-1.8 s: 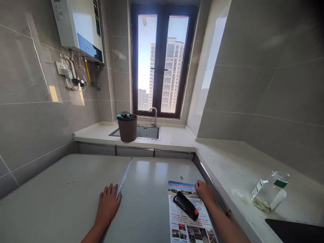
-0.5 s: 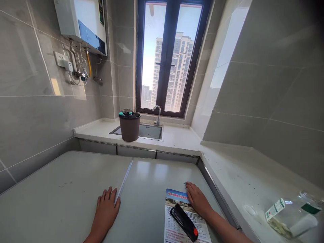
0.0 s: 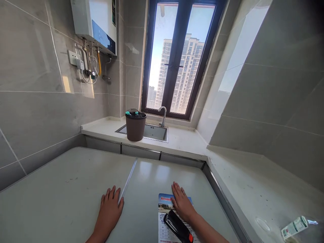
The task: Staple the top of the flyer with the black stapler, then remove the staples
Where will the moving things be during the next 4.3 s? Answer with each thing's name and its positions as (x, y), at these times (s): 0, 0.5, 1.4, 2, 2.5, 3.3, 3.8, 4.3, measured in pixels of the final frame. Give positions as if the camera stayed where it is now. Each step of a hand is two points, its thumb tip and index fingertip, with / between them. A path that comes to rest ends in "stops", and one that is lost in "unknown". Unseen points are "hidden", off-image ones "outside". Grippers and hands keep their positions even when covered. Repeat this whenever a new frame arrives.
black stapler with red button: (178, 227) (141, 214) (135, 215) (148, 218) (158, 220) (169, 215) stops
blue and white printed flyer: (176, 226) (140, 215) (165, 223) stops
left hand: (121, 198)/(119, 190) (120, 199)/(119, 189) (120, 198)/(119, 189) (119, 198)/(119, 189) (119, 197)/(119, 190) (151, 223)/(157, 210) (151, 222)/(156, 213) (153, 221)/(155, 216)
right hand: (171, 197)/(172, 186) (143, 189)/(143, 178) (138, 216)/(138, 212) unknown

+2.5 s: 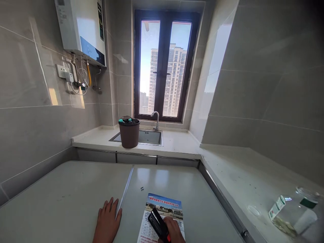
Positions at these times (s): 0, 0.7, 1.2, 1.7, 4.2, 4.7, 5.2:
black stapler with red button: (159, 225) (169, 218) (169, 221) (168, 221) (172, 219) stops
small staple strips: hidden hidden hidden hidden hidden (179, 200) (192, 194)
left hand: (117, 208)/(117, 201) (152, 230)/(158, 216) (153, 229)/(158, 219) (155, 227)/(156, 222) (154, 234)/(164, 225) (145, 215)/(150, 218) (143, 206)/(146, 217)
right hand: (165, 240)/(160, 222) (175, 222)/(172, 211) (183, 218)/(179, 220) (181, 215)/(179, 216) (155, 239)/(154, 236) (180, 204)/(178, 202) (194, 197)/(192, 195)

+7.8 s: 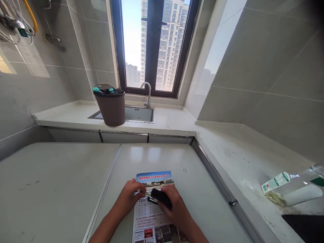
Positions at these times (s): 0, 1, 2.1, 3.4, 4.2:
black stapler with red button: (160, 198) (160, 198) (161, 217) (179, 187) (174, 195)
blue and white printed flyer: (155, 210) (155, 210) (155, 210) (151, 213) (148, 215)
left hand: (142, 193)/(145, 194) (143, 193)/(145, 193) (153, 218)/(148, 208) (132, 178)/(136, 177) (132, 179)/(140, 177)
right hand: (162, 202)/(160, 194) (163, 203)/(160, 194) (156, 225)/(158, 213) (178, 185)/(176, 179) (168, 192)/(166, 190)

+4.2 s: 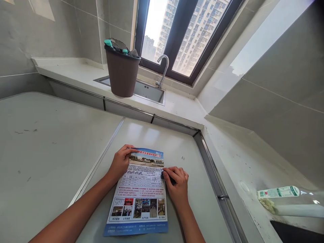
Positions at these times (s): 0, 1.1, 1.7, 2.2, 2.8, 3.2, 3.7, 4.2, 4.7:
black stapler with red button: (169, 176) (168, 177) (166, 177) (172, 176) (152, 172) (146, 177) (180, 184) (184, 188) (184, 188)
blue and white printed flyer: (142, 187) (141, 188) (141, 188) (142, 188) (139, 188) (150, 189) (183, 197) (180, 192) (180, 192)
left hand: (131, 152)/(139, 152) (131, 152)/(140, 151) (131, 152)/(140, 151) (132, 152)/(139, 153) (126, 153)/(133, 150) (122, 151)/(126, 148) stops
right hand: (165, 172)/(162, 170) (165, 172)/(162, 172) (163, 172)/(161, 174) (174, 178)/(170, 170) (160, 180)/(157, 168) (154, 186)/(149, 173) (186, 191)/(183, 179) (191, 159)/(189, 163) (190, 160)/(188, 165)

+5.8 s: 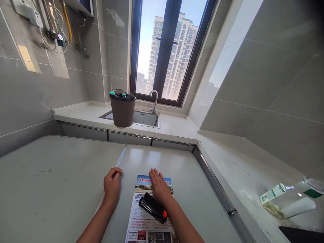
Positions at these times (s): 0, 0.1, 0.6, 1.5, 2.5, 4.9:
black stapler with red button: (153, 207) (144, 205) (131, 202) (131, 202) (148, 204) (161, 191)
blue and white printed flyer: (152, 213) (143, 213) (129, 212) (162, 222) stops
left hand: (119, 173)/(121, 173) (117, 173)/(118, 172) (116, 171)/(114, 172) (110, 174)/(107, 174) (139, 187)/(143, 190) (150, 197)/(151, 190)
right hand: (155, 185)/(148, 172) (146, 184)/(141, 171) (138, 175)/(136, 172) (192, 185)/(192, 190) (153, 214)/(150, 204) (181, 207)/(177, 201)

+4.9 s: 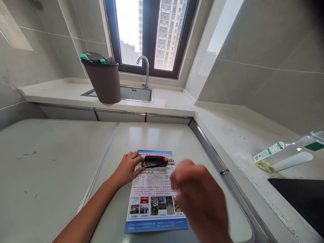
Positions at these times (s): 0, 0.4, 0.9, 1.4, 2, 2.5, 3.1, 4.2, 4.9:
left hand: (143, 167)/(144, 161) (142, 167)/(143, 162) (142, 167)/(143, 162) (143, 164)/(140, 149) (137, 155)/(141, 150) (132, 149)/(135, 150) (142, 160)/(146, 153) (130, 151)/(131, 145) (128, 153)/(133, 150)
right hand: (169, 172)/(165, 167) (168, 152)/(166, 161) (167, 153)/(174, 161) (159, 162)/(158, 156) (159, 164)/(151, 164) (160, 162)/(159, 155) (159, 162)/(159, 155) (180, 145)/(178, 146) (178, 146)/(175, 143)

